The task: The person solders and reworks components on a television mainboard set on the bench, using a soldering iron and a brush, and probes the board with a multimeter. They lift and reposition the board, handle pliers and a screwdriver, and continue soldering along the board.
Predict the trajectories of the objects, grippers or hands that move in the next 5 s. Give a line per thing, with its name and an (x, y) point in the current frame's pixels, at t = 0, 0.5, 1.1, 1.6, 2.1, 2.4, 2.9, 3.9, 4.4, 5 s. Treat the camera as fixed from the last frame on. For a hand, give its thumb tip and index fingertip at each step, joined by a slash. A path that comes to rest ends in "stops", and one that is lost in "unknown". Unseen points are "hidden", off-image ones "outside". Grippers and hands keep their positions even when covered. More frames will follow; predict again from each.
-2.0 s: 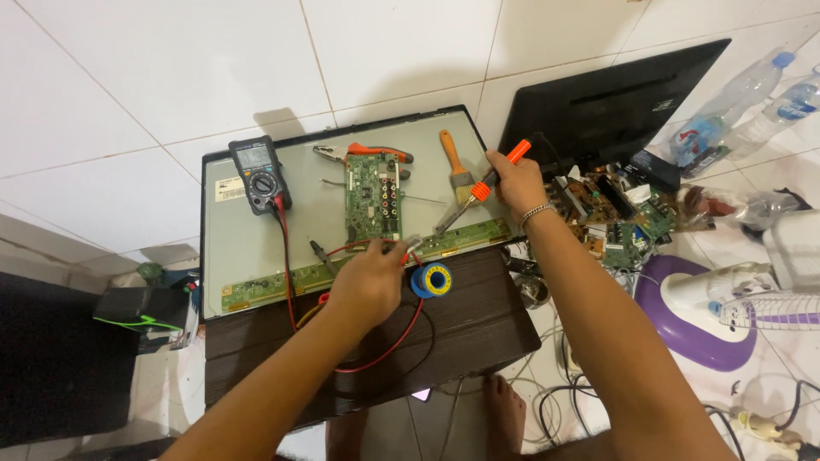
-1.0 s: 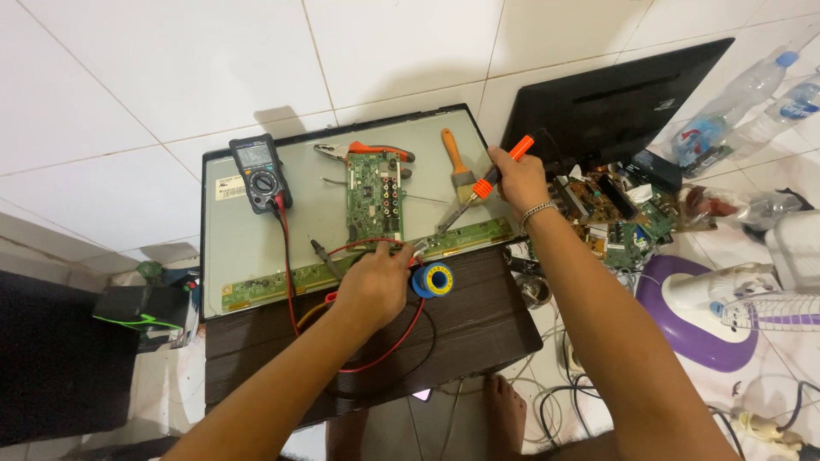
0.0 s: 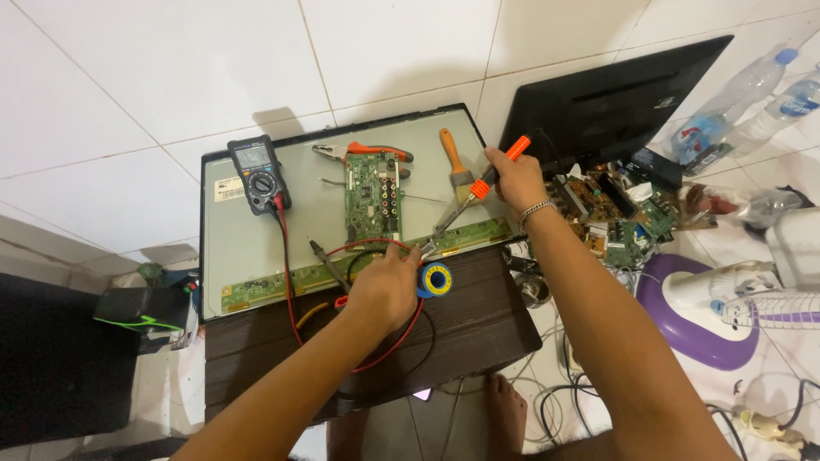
orange-handled soldering iron: (480, 188) (481, 187) (488, 182) (483, 184) (481, 187) (505, 169) (685, 224) (566, 279) (509, 265) (509, 265)
red-handled pliers: (386, 273) (384, 274) (375, 269) (378, 269) (373, 268) (375, 268) (296, 255) (306, 274) (272, 259) (272, 259)
left hand: (405, 280)/(412, 250) (406, 274)/(411, 251) (398, 265)/(401, 245) (409, 264)/(411, 245) (400, 262)/(399, 243) (392, 260)/(391, 244) (307, 245)/(283, 230) (302, 239)/(278, 229) (288, 239)/(265, 224) (236, 185)/(211, 154)
right hand: (488, 152)/(495, 172) (489, 151)/(495, 172) (499, 147)/(502, 165) (492, 147)/(498, 169) (491, 152)/(498, 170) (528, 133)/(522, 153) (705, 197)/(692, 225) (587, 277)/(579, 300) (536, 244)/(547, 256) (546, 104)/(544, 110)

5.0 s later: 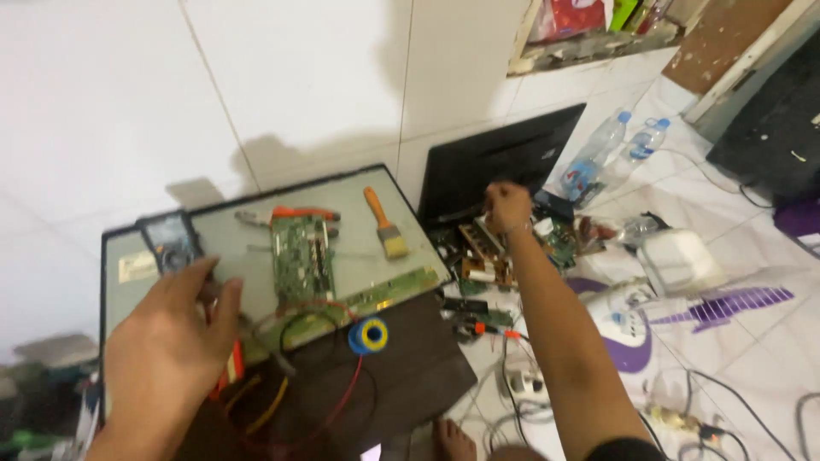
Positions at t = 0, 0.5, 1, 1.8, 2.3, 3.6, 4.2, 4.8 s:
green television mainboard: (302, 260) (302, 260) (302, 260) (302, 260) (302, 260) (360, 272) (381, 262) (372, 276)
thin grey wire: hidden hidden hidden hidden hidden (300, 290) (321, 296) (307, 313)
left hand: (227, 289)/(205, 264) (268, 289)/(247, 251) (248, 259)/(271, 252) (319, 284)/(327, 283) (338, 280)/(343, 279) (284, 316)/(279, 322) (345, 321)/(344, 319) (353, 343)/(356, 326)
right hand: (492, 190)/(491, 193) (415, 89)/(409, 105) (287, 289)/(283, 302) (334, 282)/(322, 281) (354, 276)/(354, 273) (378, 287)/(377, 272) (387, 250)/(389, 250) (367, 270)/(373, 266)

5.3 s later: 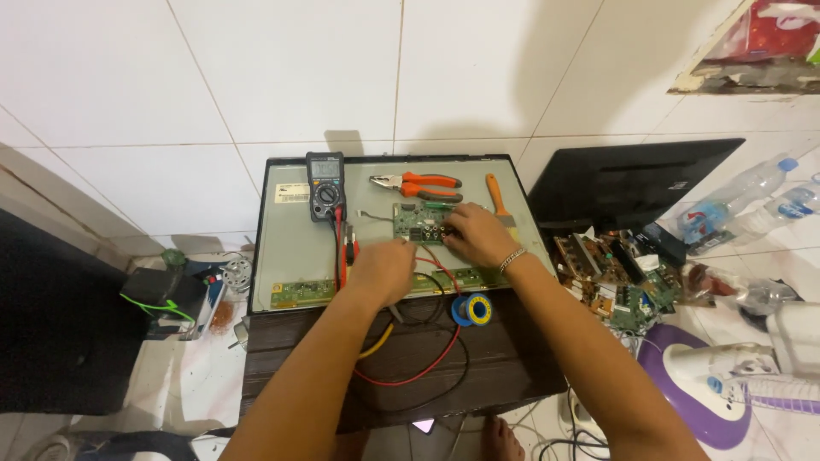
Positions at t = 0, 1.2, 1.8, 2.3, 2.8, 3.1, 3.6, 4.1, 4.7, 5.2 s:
green television mainboard: (432, 224) (463, 183) (447, 207) (441, 205) (442, 206) (442, 203) (421, 189) (430, 182) (429, 182) (428, 175)
left hand: (404, 267)/(406, 255) (385, 197)/(396, 202) (407, 197)/(400, 191) (400, 199)/(392, 197) (400, 199)/(398, 202) (392, 195)/(388, 201) (383, 182)/(370, 197) (382, 181)/(390, 198) (380, 184)/(384, 205) (390, 186)/(383, 206)
right hand: (446, 240)/(451, 227) (497, 180)/(485, 183) (480, 195)/(465, 192) (468, 187)/(470, 176) (468, 194)/(459, 187) (467, 188)/(457, 183) (430, 222)/(432, 176) (488, 165)/(482, 150) stops

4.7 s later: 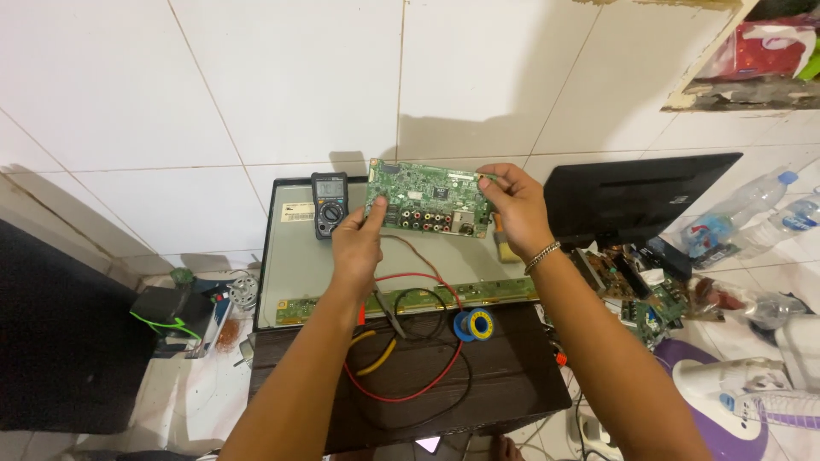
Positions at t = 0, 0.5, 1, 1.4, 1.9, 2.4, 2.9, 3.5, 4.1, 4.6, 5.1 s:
green television mainboard: (429, 199) (428, 191) (427, 192) (429, 193) (427, 193) (427, 218) (492, 218) (443, 227) (436, 234) stops
left hand: (381, 201)/(385, 221) (391, 203)/(384, 222) (395, 199)/(389, 212) (398, 201)/(393, 210) (396, 201)/(391, 209) (389, 202)/(381, 212) (366, 217)/(361, 207) (406, 267)/(400, 254) (417, 257)/(407, 262) (405, 226)/(399, 229) (368, 242)/(362, 251)
right hand: (483, 181)/(481, 171) (480, 181)/(481, 171) (476, 184)/(480, 174) (478, 180)/(483, 176) (473, 186)/(477, 178) (460, 214)/(451, 209) (475, 229)/(474, 233) (437, 238)/(432, 257) (425, 254)/(423, 247) (440, 229)/(440, 234) (423, 261)/(428, 260)

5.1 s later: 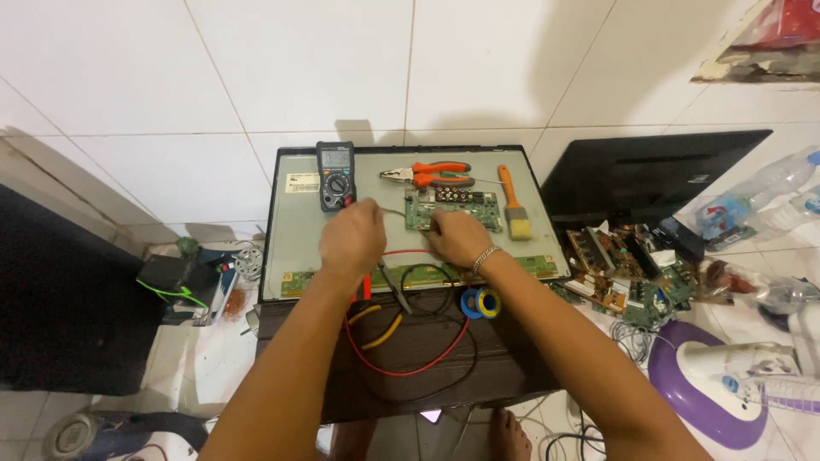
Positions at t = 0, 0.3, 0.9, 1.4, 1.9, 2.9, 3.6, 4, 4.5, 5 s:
green television mainboard: (452, 209) (452, 209) (452, 209) (452, 209) (448, 206) (456, 204) (399, 210) stops
red-handled pliers: (364, 287) (364, 287) (357, 267) (351, 255) (345, 251) (335, 278) stops
slim grey metal tool: (396, 289) (396, 289) (393, 246) (405, 257) (404, 281) stops
thin grey wire: (400, 214) (400, 214) (400, 214) (400, 214) (400, 214) (400, 214) (400, 214) (395, 236) (462, 196) hidden
left hand: (377, 214)/(372, 223) (381, 245)/(383, 249) (365, 241)/(343, 244) (360, 260)/(344, 259) (347, 255)/(323, 247) (409, 244)/(407, 240) (356, 224)/(350, 219) (342, 233)/(329, 232) (347, 233)/(339, 221) (350, 230)/(339, 221)
right hand: (433, 235)/(437, 234) (420, 237)/(422, 232) (399, 255)/(404, 235) (402, 215)/(401, 199) (453, 234)/(449, 206) (467, 219)/(460, 215) (410, 240)/(415, 236) (435, 236)/(442, 230) (460, 223)/(470, 189) (437, 230)/(447, 217)

